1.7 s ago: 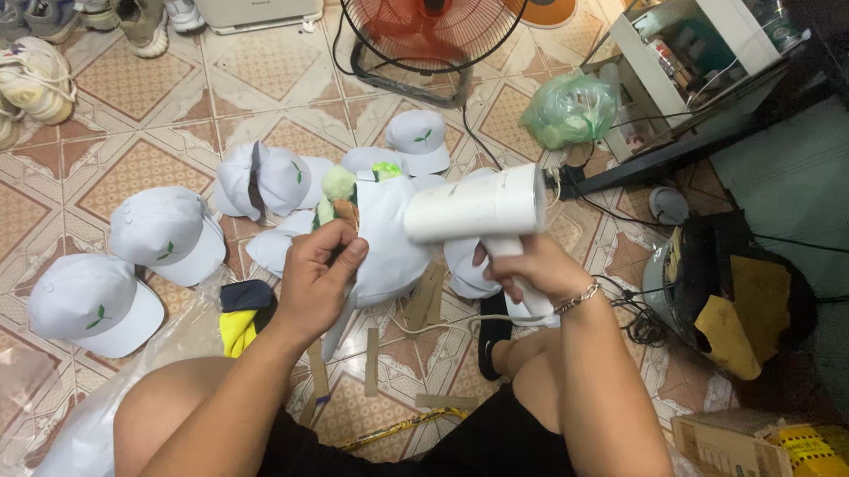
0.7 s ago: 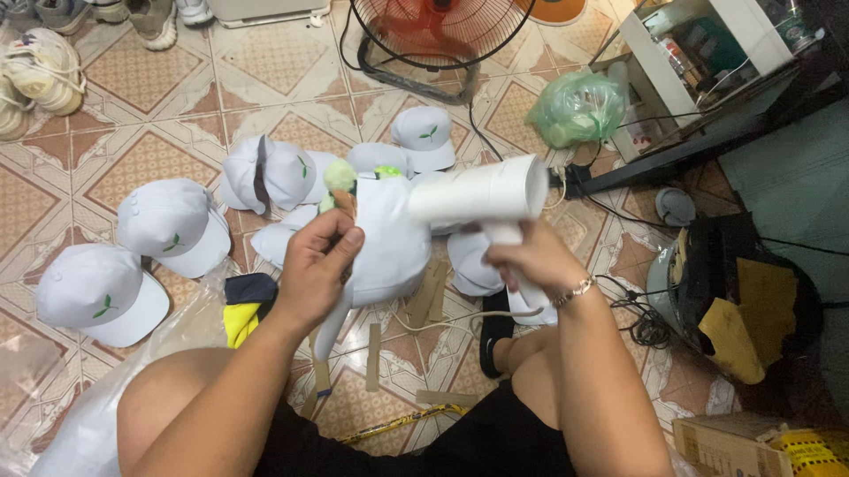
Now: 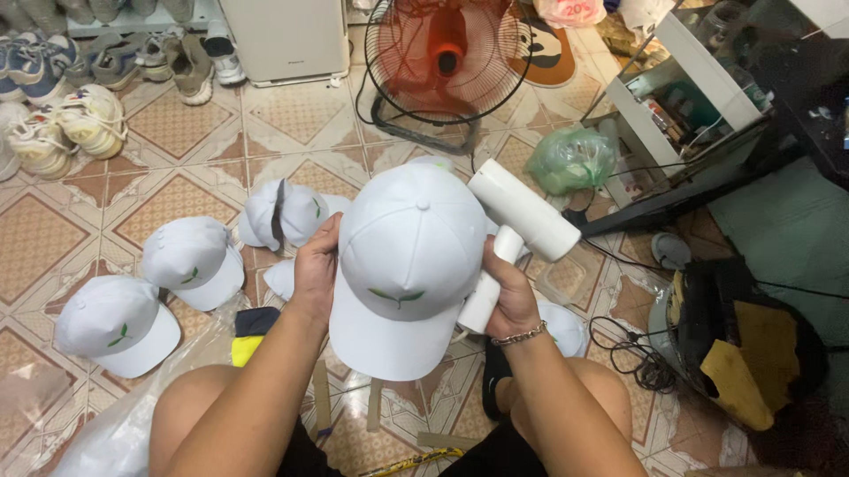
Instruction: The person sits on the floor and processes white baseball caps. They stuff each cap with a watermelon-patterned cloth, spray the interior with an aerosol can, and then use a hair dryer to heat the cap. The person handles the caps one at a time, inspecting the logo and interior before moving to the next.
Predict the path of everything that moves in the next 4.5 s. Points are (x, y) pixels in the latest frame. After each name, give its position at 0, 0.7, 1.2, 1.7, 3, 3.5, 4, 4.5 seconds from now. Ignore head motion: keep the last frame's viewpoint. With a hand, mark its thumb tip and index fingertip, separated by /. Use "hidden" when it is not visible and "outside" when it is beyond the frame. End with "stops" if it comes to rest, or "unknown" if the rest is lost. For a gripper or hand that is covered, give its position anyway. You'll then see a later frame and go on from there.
white sprout-logo cap stuffed with cloth: (409, 262) (460, 210) (418, 204) (369, 205) (376, 212) (371, 220) stops
white handheld hair dryer: (517, 221) (584, 233) (536, 230) (496, 230) (490, 237) (474, 254) (495, 237) (495, 246)
left hand: (340, 217)/(349, 228) (350, 241)/(395, 242) (372, 242)/(394, 228) (355, 246)/(362, 225) (365, 253)/(373, 236) (369, 256)/(377, 243) (372, 262)/(380, 252) (372, 266)/(377, 257)
right hand: (488, 250)/(474, 240) (523, 235)/(536, 238) (487, 251)/(488, 251) (464, 279)/(473, 266) (467, 290)/(473, 274) (470, 307)/(471, 279) (479, 292)/(482, 278) (489, 301)/(489, 285)

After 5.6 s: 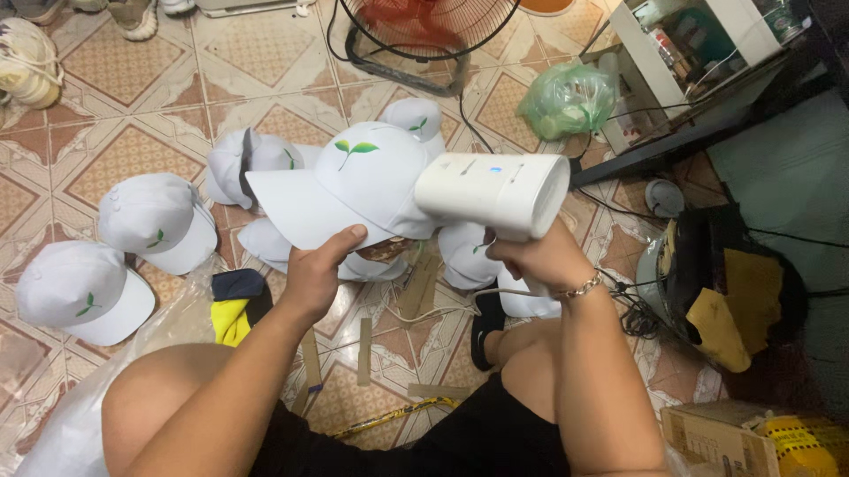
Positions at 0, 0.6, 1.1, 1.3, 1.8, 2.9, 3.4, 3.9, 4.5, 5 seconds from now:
white sprout-logo cap stuffed with cloth: (357, 184) (350, 187) (347, 183) (346, 188) (340, 182) (334, 172) (332, 165) (338, 174) (359, 188) (424, 220)
white handheld hair dryer: (497, 197) (484, 218) (486, 202) (479, 216) (475, 213) (455, 223) (482, 199) (477, 218) (549, 175) (551, 169)
left hand: (356, 233)/(357, 220) (352, 236)/(356, 225) (352, 235)/(356, 227) (352, 237)/(356, 225) (347, 233)/(352, 222) (329, 224)/(341, 200) (330, 220)/(330, 209) (346, 234)/(353, 220) (371, 260)/(377, 241) (393, 337)/(420, 306)
right hand: (485, 258)/(486, 244) (488, 271)/(488, 249) (479, 264)/(482, 246) (475, 274)/(477, 254) (472, 271)/(476, 248) (449, 277)/(452, 255) (448, 260)/(457, 249) (478, 268)/(482, 235) (496, 210)/(508, 206) (522, 186)/(490, 174)

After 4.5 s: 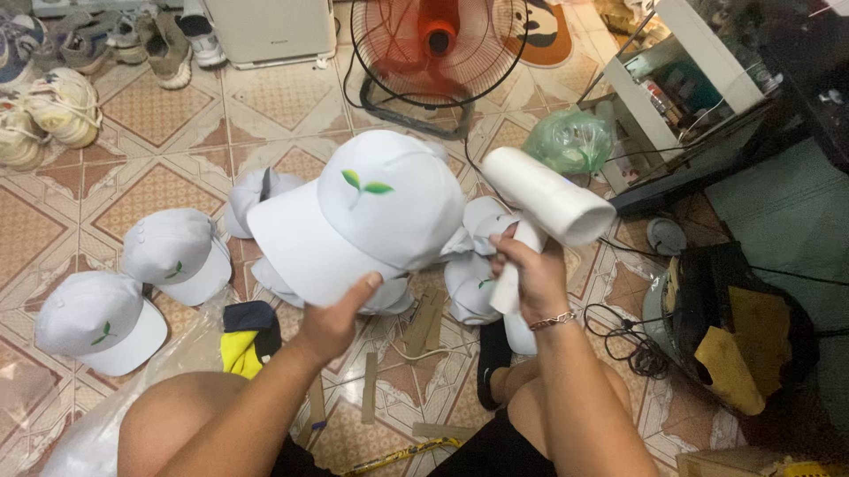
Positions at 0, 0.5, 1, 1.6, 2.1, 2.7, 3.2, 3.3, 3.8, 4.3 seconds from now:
white sprout-logo cap stuffed with cloth: (365, 216) (426, 246) (381, 223) (358, 216) (347, 218) (352, 218) (350, 213) (352, 214) (353, 216) (377, 229)
white handheld hair dryer: (544, 204) (545, 198) (529, 192) (466, 225) (445, 242) (462, 228) (449, 245) (465, 230) (467, 233) (489, 229)
left hand: (376, 283)/(381, 266) (396, 359)/(422, 329) (363, 285)/(362, 245) (382, 282)/(383, 268) (378, 280)/(380, 267) (379, 282)/(381, 271) (376, 281)/(381, 268) (376, 282)/(381, 271) (371, 288)/(372, 270) (375, 303)/(380, 284)
right hand: (494, 237)/(505, 233) (518, 214)/(488, 203) (497, 210)/(488, 205) (432, 278)/(442, 266) (425, 291)/(433, 276) (435, 284)/(443, 272) (435, 298)/(440, 283) (440, 287)/(447, 274) (447, 288)/(454, 274) (492, 293)/(491, 269)

